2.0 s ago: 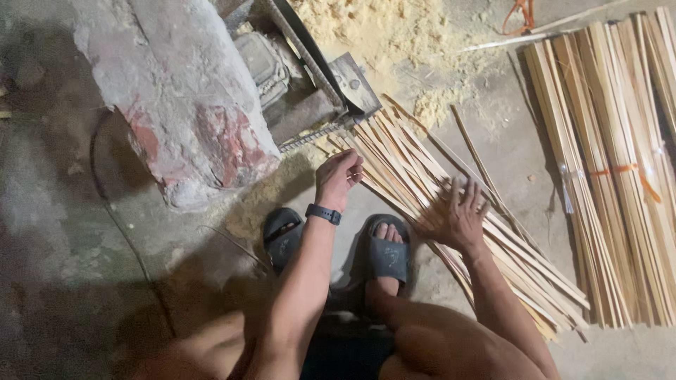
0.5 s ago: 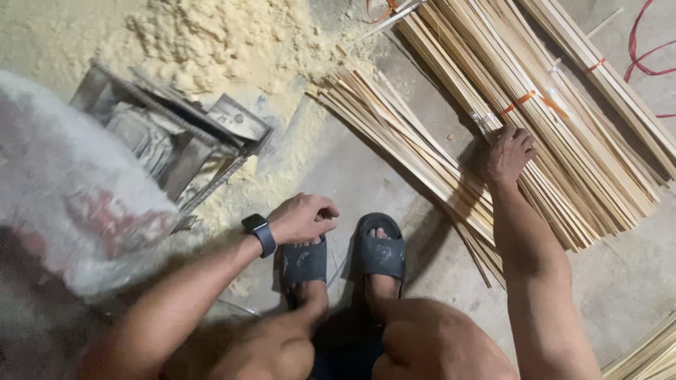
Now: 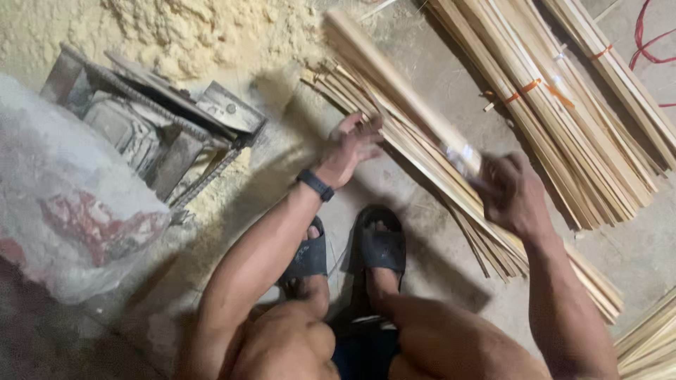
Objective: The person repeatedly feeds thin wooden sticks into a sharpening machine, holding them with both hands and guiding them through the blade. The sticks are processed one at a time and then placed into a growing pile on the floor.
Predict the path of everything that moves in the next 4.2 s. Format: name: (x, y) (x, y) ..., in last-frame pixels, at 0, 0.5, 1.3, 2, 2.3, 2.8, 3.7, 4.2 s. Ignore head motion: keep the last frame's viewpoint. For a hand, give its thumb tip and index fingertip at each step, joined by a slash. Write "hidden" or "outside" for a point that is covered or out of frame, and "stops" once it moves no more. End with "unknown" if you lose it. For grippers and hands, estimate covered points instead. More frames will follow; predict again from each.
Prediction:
bundle of thin wooden sticks: (470, 167) (367, 218) (345, 178) (342, 199) (346, 201) (353, 201) (346, 183) (351, 207)
white plastic tie string: (461, 158) (385, 231) (381, 200) (402, 216) (424, 201) (396, 215) (362, 166) (454, 27)
left hand: (371, 123)/(368, 110) (314, 158)/(314, 151) (297, 110)/(296, 118) (303, 142)/(295, 146) (298, 148)/(289, 152) (296, 146)/(288, 141) (291, 119)/(286, 119) (274, 133)/(280, 143)
right hand: (477, 186)/(482, 164) (402, 234)/(397, 221) (392, 212)/(398, 211) (431, 201)/(437, 218) (496, 173)/(492, 202) (397, 219)/(397, 207) (404, 203)/(391, 188) (486, 11)/(466, 22)

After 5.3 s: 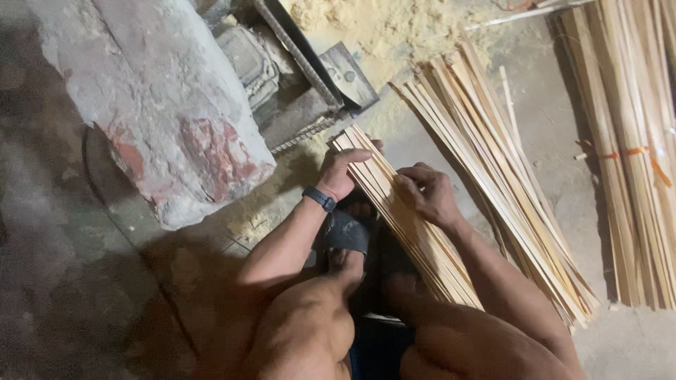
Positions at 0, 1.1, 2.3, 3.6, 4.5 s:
right hand: (400, 181)/(398, 178) (373, 147)/(375, 143) (398, 160)/(393, 153) (404, 165)/(400, 150) (397, 156)/(391, 144)

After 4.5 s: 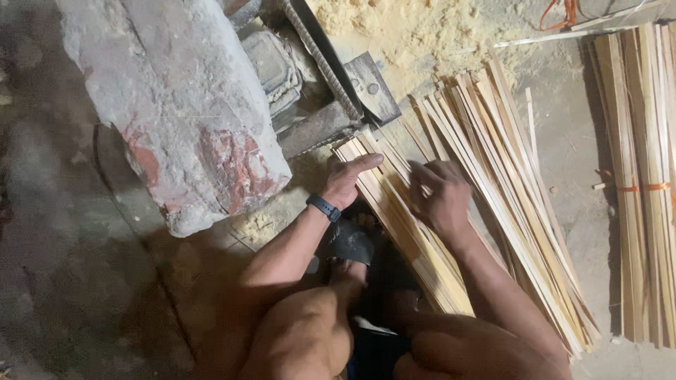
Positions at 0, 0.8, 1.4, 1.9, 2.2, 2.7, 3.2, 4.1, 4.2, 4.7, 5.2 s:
right hand: (410, 170)/(405, 157) (394, 155)/(388, 154) (389, 152)/(386, 148) (410, 184)/(406, 169) (388, 156)/(386, 147) (409, 180)/(406, 172) (410, 170)/(407, 161) (408, 191)/(405, 180) (413, 184)/(410, 173) (386, 152)/(384, 153) (411, 183)/(410, 167)

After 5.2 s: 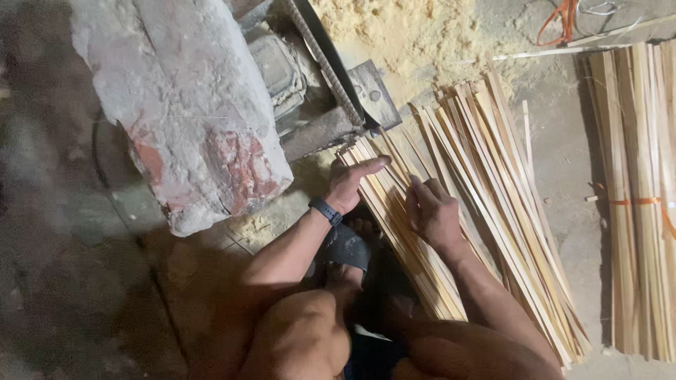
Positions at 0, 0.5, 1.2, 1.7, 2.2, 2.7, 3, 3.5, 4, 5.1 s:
left hand: (378, 166)/(383, 161) (368, 170)/(372, 168) (370, 167)/(375, 164) (382, 163)/(384, 159) (378, 170)/(380, 162) (379, 169)/(382, 164) (372, 168)/(377, 153) (368, 163)/(371, 162) (382, 164)/(385, 160) (370, 170)/(376, 168)
right hand: (408, 190)/(408, 174) (387, 153)/(383, 146) (387, 158)/(384, 157) (399, 192)/(405, 177) (414, 182)/(406, 173) (406, 199)/(402, 192) (414, 191)/(410, 190) (380, 159)/(384, 157) (406, 185)/(403, 178) (397, 164)/(393, 159)

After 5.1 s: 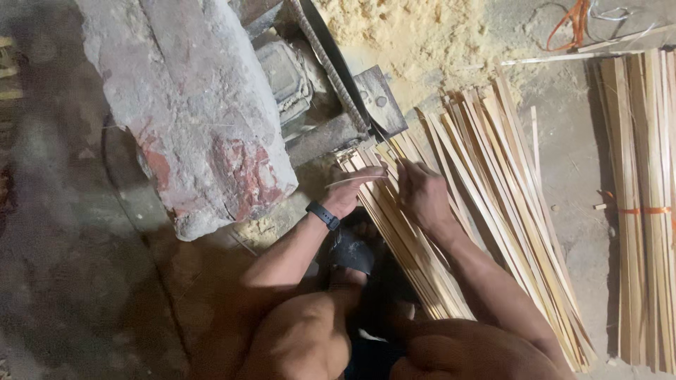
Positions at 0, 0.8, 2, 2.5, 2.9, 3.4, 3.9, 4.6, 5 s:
right hand: (403, 169)/(399, 164) (396, 173)/(395, 166) (387, 156)/(387, 153) (416, 194)/(409, 187) (400, 168)/(395, 168) (403, 173)/(398, 168) (419, 204)/(417, 191) (417, 184)/(410, 178) (403, 171)/(399, 169)

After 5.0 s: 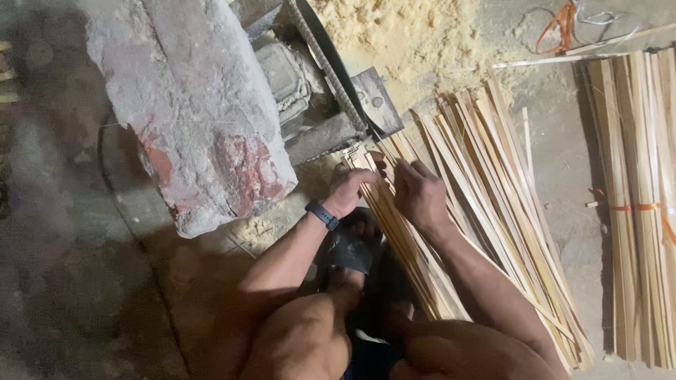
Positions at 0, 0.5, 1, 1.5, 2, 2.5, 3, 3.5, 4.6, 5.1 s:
left hand: (375, 176)/(378, 176) (386, 174)/(384, 168) (368, 170)/(375, 169) (381, 174)/(385, 171) (384, 176)/(388, 171) (370, 175)/(365, 170) (385, 172)/(390, 166) (379, 170)/(381, 167) (384, 172)/(388, 167) (379, 168)/(379, 164)
right hand: (400, 171)/(395, 170) (411, 209)/(412, 196) (385, 162)/(383, 146) (407, 179)/(403, 173) (408, 203)/(410, 189) (384, 164)/(387, 162) (409, 195)/(406, 188) (408, 180)/(403, 177) (410, 184)/(406, 178) (413, 194)/(411, 178)

